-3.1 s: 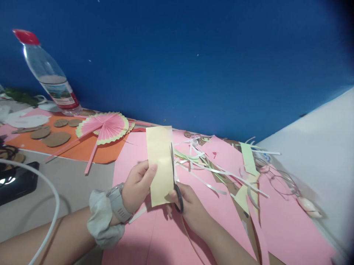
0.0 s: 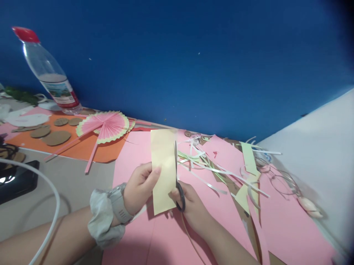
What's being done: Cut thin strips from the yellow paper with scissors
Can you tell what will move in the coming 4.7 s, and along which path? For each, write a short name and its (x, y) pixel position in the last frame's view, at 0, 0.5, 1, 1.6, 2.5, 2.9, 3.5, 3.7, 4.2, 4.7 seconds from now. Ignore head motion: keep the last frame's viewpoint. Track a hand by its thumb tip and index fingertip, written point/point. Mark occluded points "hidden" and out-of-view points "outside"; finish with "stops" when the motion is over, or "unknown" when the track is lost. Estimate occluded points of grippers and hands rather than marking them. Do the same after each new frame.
yellow paper sheet: (164, 172) (165, 171) (165, 174) (165, 174) (165, 174) (165, 176) (166, 177) stops

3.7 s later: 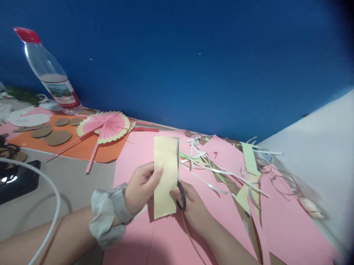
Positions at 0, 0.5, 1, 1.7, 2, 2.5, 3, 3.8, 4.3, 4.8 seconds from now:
yellow paper sheet: (166, 177) (166, 177) (167, 179) (168, 181) (167, 181) (165, 181) (166, 187) stops
left hand: (165, 166)/(166, 178) (165, 165)/(166, 178) (167, 167)/(167, 181) (169, 169)/(169, 182) (168, 168)/(169, 183) (165, 167)/(168, 181) (169, 171)/(168, 186) (171, 171)/(170, 187) (171, 171)/(171, 187) (165, 166)/(167, 179)

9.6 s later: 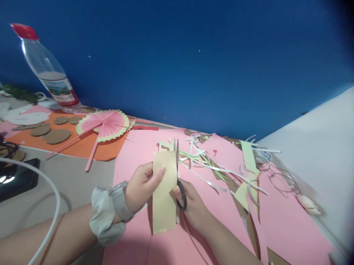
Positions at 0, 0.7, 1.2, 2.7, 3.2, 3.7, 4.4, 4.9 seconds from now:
yellow paper sheet: (165, 192) (165, 193) (165, 194) (165, 194) (166, 195) (170, 215) (165, 208) (166, 225)
black-handled scissors: (178, 176) (179, 176) (179, 176) (179, 174) (183, 169) (213, 166) (247, 185) (211, 176)
thin yellow paper strip: hidden hidden hidden hidden hidden (201, 174) (201, 180) (197, 195)
left hand: (167, 166)/(165, 180) (169, 167)/(164, 183) (169, 170)/(165, 185) (169, 168)/(166, 184) (166, 163)/(166, 180) (178, 182)/(180, 193) (172, 177)/(164, 190) (181, 190)/(172, 203)
right hand: (170, 182)/(167, 196) (171, 182)/(167, 195) (173, 182)/(169, 197) (173, 182)/(170, 195) (179, 177)/(171, 191) (206, 170)/(188, 170) (221, 170)/(214, 164) (205, 181)/(199, 175)

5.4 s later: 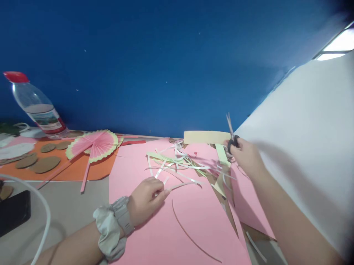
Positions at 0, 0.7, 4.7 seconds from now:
yellow paper sheet: (181, 178) (199, 141) (199, 141)
black-handled scissors: (176, 180) (154, 188) (211, 154)
thin yellow paper strip: (180, 186) hidden (174, 225)
left hand: (168, 188)/(159, 200) (172, 204)/(173, 180) (155, 228)/(167, 221)

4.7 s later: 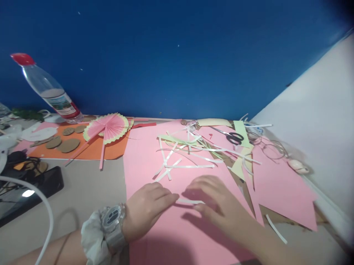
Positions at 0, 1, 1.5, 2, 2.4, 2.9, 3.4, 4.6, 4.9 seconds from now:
thin yellow paper strip: (186, 202) (178, 184) (178, 187) (176, 185) (168, 189) (165, 183) (173, 182) (170, 184) (187, 184)
large pink paper sheet: (180, 216) (180, 216) (180, 216) (180, 216) (169, 201) (168, 198) stops
smaller cut pink paper sheet: (278, 183) (278, 183) (278, 183) (278, 183) (278, 183) (278, 183) (279, 176) (266, 174) (266, 174)
left hand: (167, 203)/(180, 198) (160, 175)/(153, 191) (164, 182)/(161, 193) (163, 182)/(161, 193) (158, 175)/(156, 184) (154, 171)/(152, 179) (154, 172)/(153, 181) (155, 173)/(154, 183) (151, 173)/(154, 181)
right hand: (191, 200)/(188, 189) (200, 181)/(203, 192) (198, 184)/(199, 195) (192, 187)/(199, 198) (181, 195)/(184, 205) (175, 187)/(178, 194) (248, 181)/(265, 172) (188, 189)/(182, 173) (158, 174)/(154, 177)

